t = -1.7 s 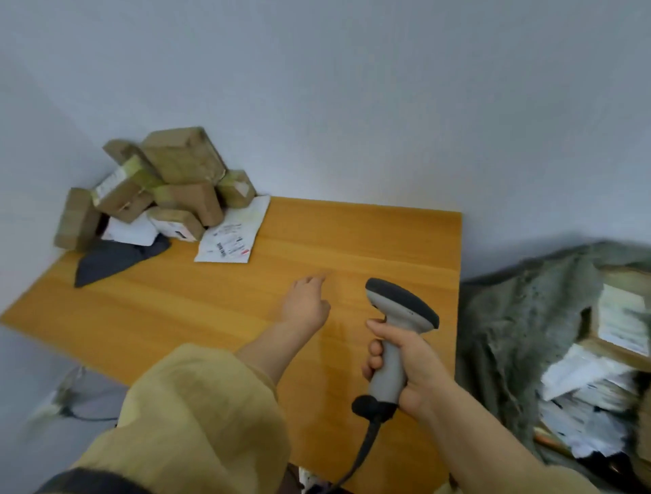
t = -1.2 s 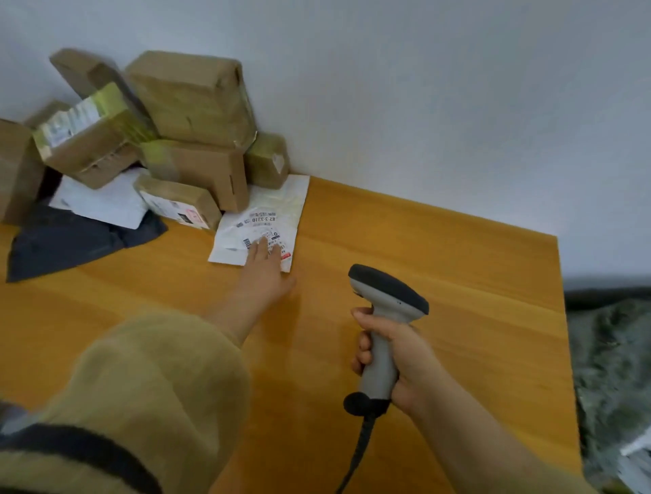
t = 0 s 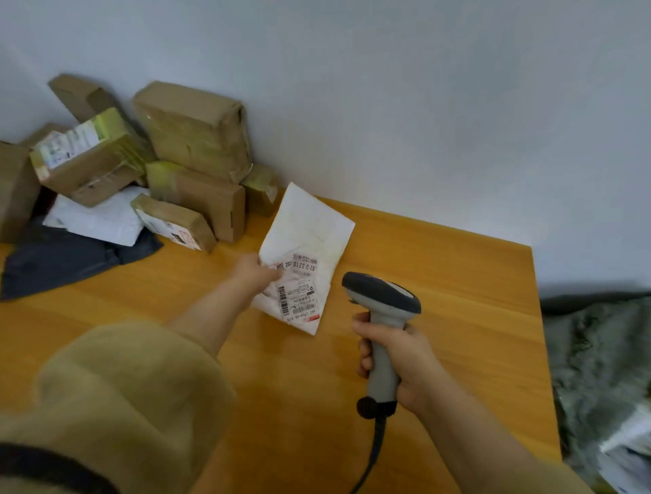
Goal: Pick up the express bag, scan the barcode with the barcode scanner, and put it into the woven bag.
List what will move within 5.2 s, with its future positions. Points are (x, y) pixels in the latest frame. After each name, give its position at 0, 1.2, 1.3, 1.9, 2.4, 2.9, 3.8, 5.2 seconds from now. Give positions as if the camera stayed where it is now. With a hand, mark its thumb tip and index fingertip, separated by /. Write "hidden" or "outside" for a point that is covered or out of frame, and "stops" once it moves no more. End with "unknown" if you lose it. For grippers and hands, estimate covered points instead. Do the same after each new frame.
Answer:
gray barcode scanner: (384, 326) outside outside outside outside outside outside outside
white express bag: (303, 260) (316, 269) (311, 274) (283, 283) (287, 276) (425, 303) outside (596, 370)
gray-green woven bag: (602, 387) (602, 387) (602, 387) (602, 387) (602, 387) (602, 387) (602, 387) outside
left hand: (280, 273)/(274, 266) (318, 351)/(314, 292) (305, 351)/(301, 287) (257, 368)/(279, 304) (270, 343)/(283, 287) (423, 324)/(446, 296) outside outside
right hand: (347, 328)/(350, 326) outside outside outside outside outside outside outside

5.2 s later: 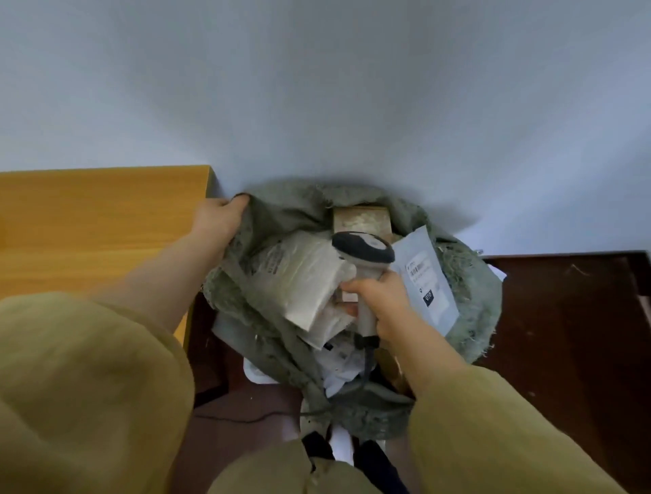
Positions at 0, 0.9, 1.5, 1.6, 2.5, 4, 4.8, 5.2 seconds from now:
gray barcode scanner: (366, 273) (484, 230) (465, 239) (447, 237) (444, 355) (539, 269) (505, 243) (486, 240)
white express bag: (303, 275) (342, 270) stops
pale blue-gray express bag: (425, 280) (439, 232) (412, 201) (402, 208) (274, 247) stops
gray-green woven bag: (351, 311) (352, 306) (320, 318) (315, 316) (353, 310) (315, 424) (484, 336) (364, 251)
left hand: (246, 189)/(238, 209) (262, 196)/(260, 214) (251, 199)/(240, 219) (249, 196)/(241, 217) (282, 274)/(246, 236) (200, 235)/(191, 235) (250, 231)/(195, 192) (308, 194)/(316, 166)
right hand: (341, 285)/(352, 272) (445, 235)/(459, 223) (416, 219)/(420, 198) (397, 223)/(404, 206) (405, 355)/(411, 348) (487, 262)/(503, 254) (466, 251)/(471, 232) (449, 245)/(456, 228)

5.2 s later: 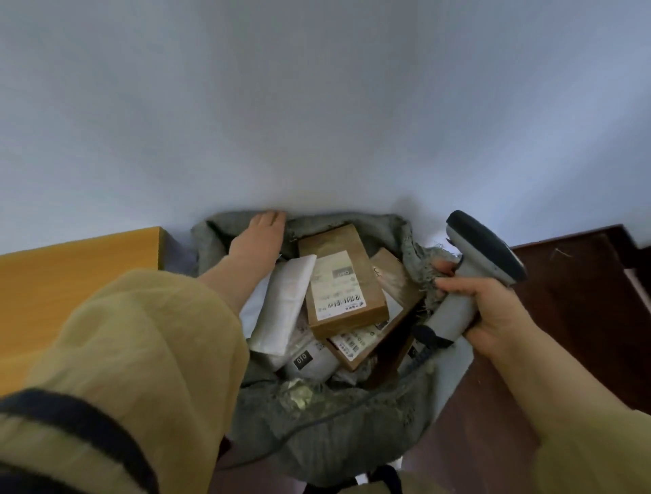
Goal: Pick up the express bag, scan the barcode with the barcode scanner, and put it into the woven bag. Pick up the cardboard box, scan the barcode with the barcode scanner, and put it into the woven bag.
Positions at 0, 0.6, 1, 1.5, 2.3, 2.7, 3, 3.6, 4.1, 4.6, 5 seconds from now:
gray barcode scanner: (473, 275) (530, 251) (552, 247) (464, 281) (453, 288) (459, 318) (479, 352) (533, 473) outside hidden hidden
gray-green woven bag: (336, 341) (336, 312) (343, 301) (341, 323) (325, 321) (319, 317) (321, 332) (332, 337) (246, 303) stops
left hand: (273, 241)/(278, 208) (282, 159)/(290, 174) (286, 141)/(294, 160) (249, 255)/(201, 227) (147, 307)/(146, 339) (126, 271)/(132, 293) (157, 344)/(130, 334) outside/(181, 429) outside unknown
right hand: (434, 284)/(438, 265) (471, 243)/(491, 237) (488, 238)/(513, 229) (416, 291)/(430, 279) (414, 304)/(415, 281) (427, 344)/(415, 306) (444, 378)/(438, 341) outside/(493, 466) outside unknown

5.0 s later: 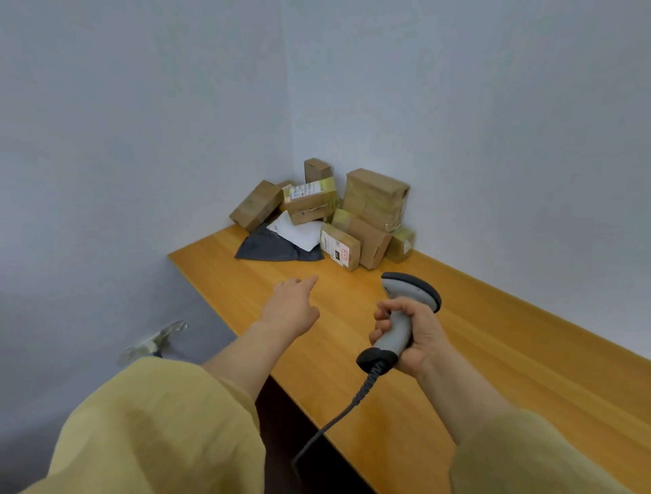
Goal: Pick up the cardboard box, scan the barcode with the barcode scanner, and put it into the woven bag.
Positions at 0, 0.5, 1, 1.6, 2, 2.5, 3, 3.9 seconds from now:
gray barcode scanner: (404, 316) (396, 259) (389, 252) (421, 287) (471, 316) (442, 275) (411, 262) (402, 259)
small flat cardboard box: (341, 247) (341, 247) (338, 248) (364, 252) (393, 267) (363, 285) (353, 228) (360, 225)
left hand: (317, 304)/(315, 268) (335, 248)/(342, 234) (345, 245)/(355, 236) (354, 232)/(348, 229) (369, 260)/(371, 255) (372, 252)/(381, 237) (341, 228)/(339, 215) (348, 225)/(344, 213)
right hand: (375, 309)/(379, 309) (375, 254)/(379, 254) (370, 248)/(372, 251) (395, 280)/(396, 283) (439, 297)/(446, 301) (400, 284)/(419, 271) (382, 247)/(387, 256) (368, 266)/(380, 264)

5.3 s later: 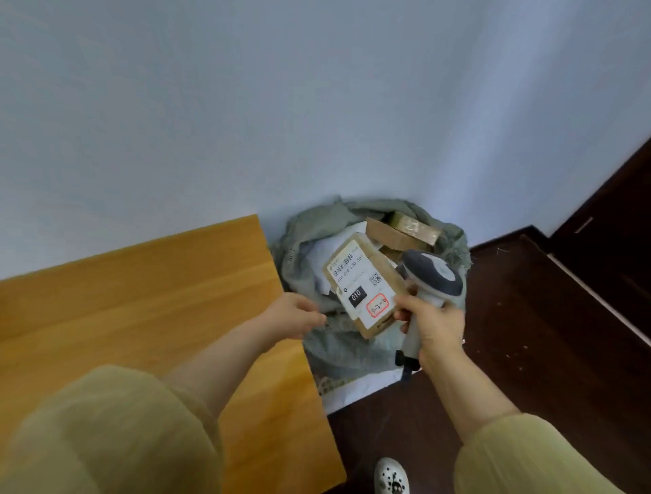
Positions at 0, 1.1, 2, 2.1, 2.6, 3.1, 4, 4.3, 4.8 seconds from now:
gray barcode scanner: (427, 297) (411, 250) (447, 341) (444, 362) (231, 473) outside outside outside outside
small flat cardboard box: (364, 285) (374, 298) (364, 309) stops
gray-green woven bag: (371, 285) (382, 259) (228, 336) stops
left hand: (324, 318)/(320, 317) (364, 347)/(370, 344) (373, 379)/(382, 336) (370, 388)/(374, 341) outside/(40, 449) outside outside outside outside
right hand: (395, 299)/(406, 298) (411, 272)/(413, 263) (428, 355)/(431, 354) (422, 374)/(425, 374) (164, 490)/(172, 479) outside outside outside outside

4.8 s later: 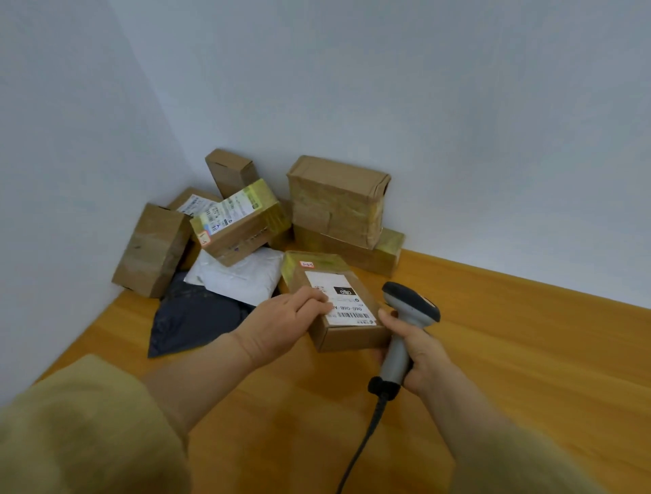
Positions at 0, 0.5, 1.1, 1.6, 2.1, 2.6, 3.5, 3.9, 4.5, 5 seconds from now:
gray barcode scanner: (405, 328) (390, 331) (455, 421) outside outside outside outside outside outside outside
long cardboard box with yellow-taped end: (334, 300) (291, 353) (353, 292) (423, 316) (501, 351) outside outside outside outside outside
left hand: (304, 334)/(327, 306) (299, 335)/(328, 279) (330, 306)/(324, 276) (401, 337)/(385, 292) (483, 374)/(459, 322) outside outside outside outside outside
right hand: (371, 311)/(379, 324) (339, 363)/(361, 336) (383, 399)/(403, 397) outside outside outside outside outside outside outside

